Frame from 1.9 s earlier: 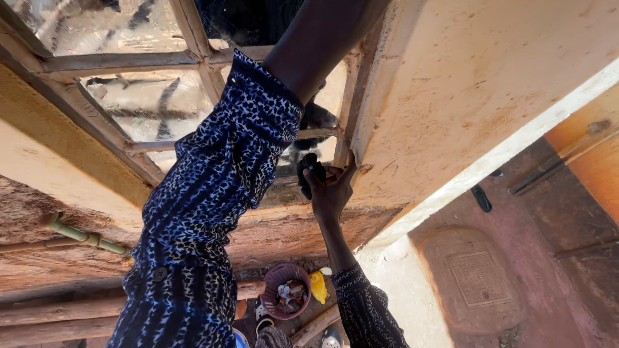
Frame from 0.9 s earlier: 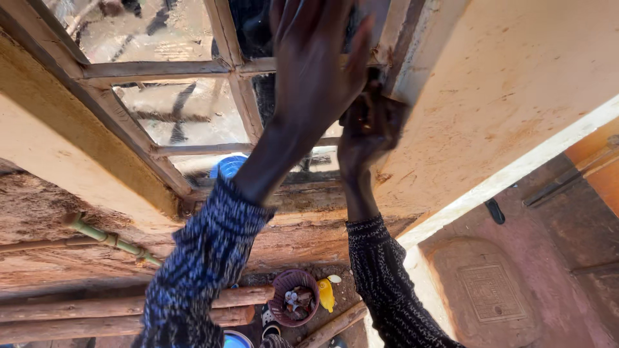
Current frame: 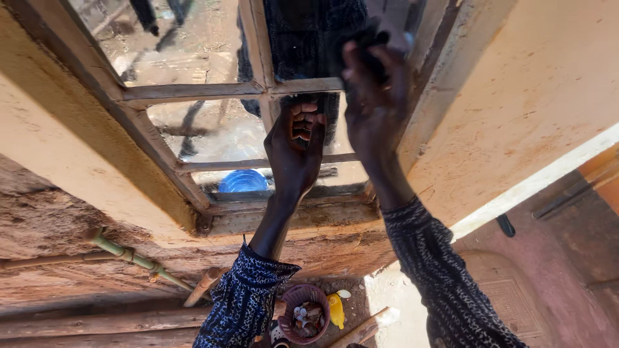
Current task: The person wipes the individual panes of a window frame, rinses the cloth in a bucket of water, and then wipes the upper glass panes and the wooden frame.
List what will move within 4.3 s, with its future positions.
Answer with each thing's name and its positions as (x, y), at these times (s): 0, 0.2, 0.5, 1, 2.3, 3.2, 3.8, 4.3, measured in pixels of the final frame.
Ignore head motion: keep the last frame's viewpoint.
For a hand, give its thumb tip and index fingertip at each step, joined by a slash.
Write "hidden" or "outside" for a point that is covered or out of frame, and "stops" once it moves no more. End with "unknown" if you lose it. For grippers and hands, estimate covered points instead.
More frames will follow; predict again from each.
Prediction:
black cloth: (366, 56) outside (323, 19) outside (268, 261) outside outside outside
left hand: (322, 117)/(313, 109) (309, 107)/(301, 98) (283, 97)/(273, 89) (155, 100)/(163, 101) (256, 283)/(250, 270) outside outside outside
right hand: (362, 66)/(360, 37) outside (308, 24)/outside (156, 19)/outside (270, 246)/(249, 240) outside outside outside

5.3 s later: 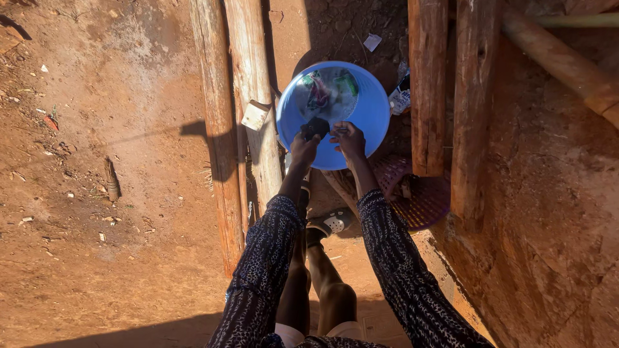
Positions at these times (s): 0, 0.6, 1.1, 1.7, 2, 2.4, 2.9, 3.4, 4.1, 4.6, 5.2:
black cloth: (315, 129) (342, 91) hidden hidden hidden hidden hidden hidden hidden hidden hidden
pink and green patterned cloth: (317, 93) (317, 93) (339, 81) (342, 80) (365, 64) (346, 95) (337, 96) (328, 103) (305, 132) (320, 181) (405, 235)
left hand: (321, 135)/(315, 131) (341, 97)/(336, 96) (340, 93)/(332, 94) (343, 95)/(336, 93) (343, 97)/(339, 95) (344, 94)/(350, 105) (334, 99)/(335, 95) (328, 103)/(319, 103) (298, 132)/(300, 134) (306, 182)/(312, 184) (374, 235)/(374, 223)
right hand: (334, 129)/(333, 126) (350, 74)/(360, 55) (335, 86)/(336, 75) (337, 79)/(347, 73) (365, 63)/(371, 57) (345, 96)/(348, 102) (356, 86)/(361, 91) (321, 99)/(322, 98) (308, 121)/(305, 133) (319, 175)/(313, 177) (384, 234)/(395, 219)

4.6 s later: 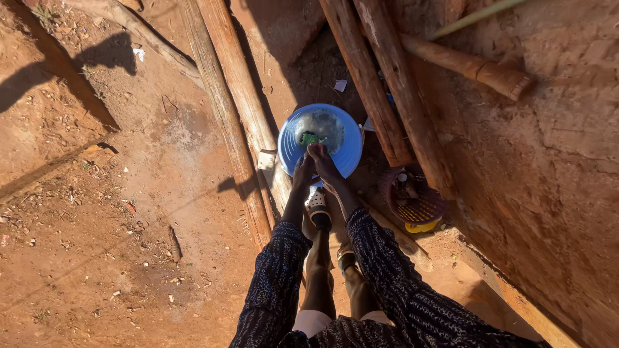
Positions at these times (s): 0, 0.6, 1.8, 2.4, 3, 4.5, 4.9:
pink and green patterned cloth: (313, 148) (360, 164) outside outside hidden hidden hidden
left hand: (307, 152)/(315, 154) (345, 172)/(348, 165) outside outside unknown
right hand: (313, 143)/(313, 148) (356, 171)/(366, 159) outside outside unknown

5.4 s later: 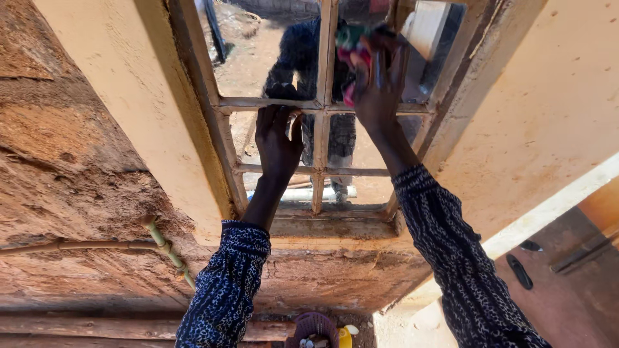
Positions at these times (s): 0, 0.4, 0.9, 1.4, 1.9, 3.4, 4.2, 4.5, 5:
pink and green patterned cloth: (356, 56) (343, 96) (346, 106) (433, 50) (331, 68) (193, 33) (185, 54) (238, 78) (198, 16)
left hand: (297, 117)/(296, 108) (294, 111)/(298, 102) (304, 112)/(302, 106) (306, 107)/(302, 103) (297, 110)/(295, 106) (235, 109)/(231, 105) (218, 123)/(207, 116) (223, 131)/(206, 115) (231, 118)/(210, 104)
right hand: (356, 59)/(364, 39) (343, 112)/(338, 87) (357, 119)/(350, 102) (439, 46)/(452, 33) (337, 76)/(339, 51) (204, 56)/(178, 36) (200, 80)/(182, 66) (252, 104)/(236, 97) (217, 41)/(195, 30)

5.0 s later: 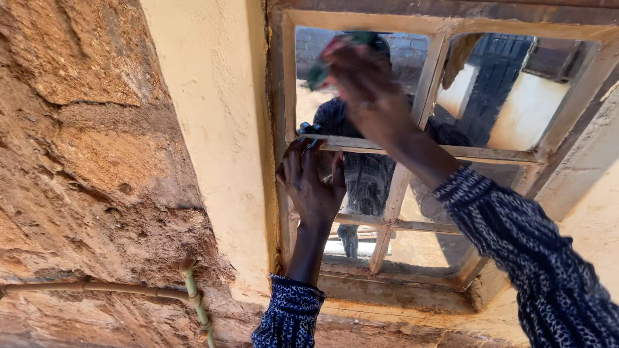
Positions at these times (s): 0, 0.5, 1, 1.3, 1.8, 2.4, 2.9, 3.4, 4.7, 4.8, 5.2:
pink and green patterned cloth: (337, 58) (362, 125) (305, 168) (311, 196) (318, 208) (332, 171) (350, 191) (369, 249) (460, 209) (453, 217) (443, 184)
left hand: (340, 154)/(323, 138) (341, 163)/(326, 142) (324, 221)/(306, 200) (317, 238)/(304, 220) (320, 238)/(311, 227) (350, 232)/(343, 219) (335, 229)/(331, 221) (352, 246)/(357, 239) (443, 202)/(434, 198) (441, 205)/(429, 203) (425, 203)/(417, 204)
right hand: (345, 82)/(331, 69) (357, 143)/(353, 130) (306, 184)/(302, 181) (315, 208)/(301, 198) (331, 223)/(315, 212) (337, 190)/(328, 179) (352, 213)/(344, 197) (384, 256)/(393, 227) (461, 214)/(469, 208) (451, 216)/(456, 209) (426, 200)/(441, 188)

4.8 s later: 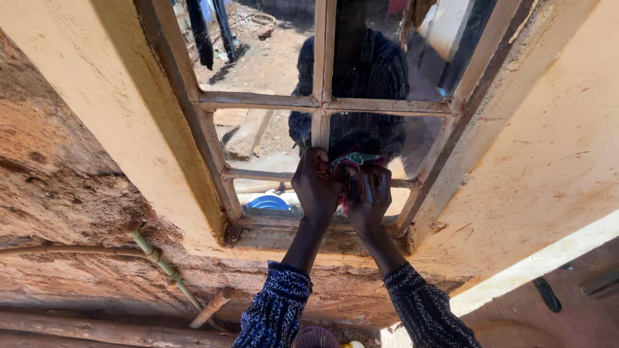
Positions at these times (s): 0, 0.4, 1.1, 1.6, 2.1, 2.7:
pink and green patterned cloth: (354, 171) (346, 136) (370, 132) (346, 118) (345, 174) (405, 137)
left hand: (342, 160)/(326, 159) (321, 160)/(313, 161) (325, 175)/(314, 170) (322, 174)/(313, 169) (316, 176)/(312, 170) (337, 179)/(332, 175)
right hand: (354, 170)/(359, 162) (328, 155)/(343, 140) (353, 136)/(363, 130) (340, 134)/(337, 122) (334, 186)/(332, 173) (393, 132)/(399, 121)

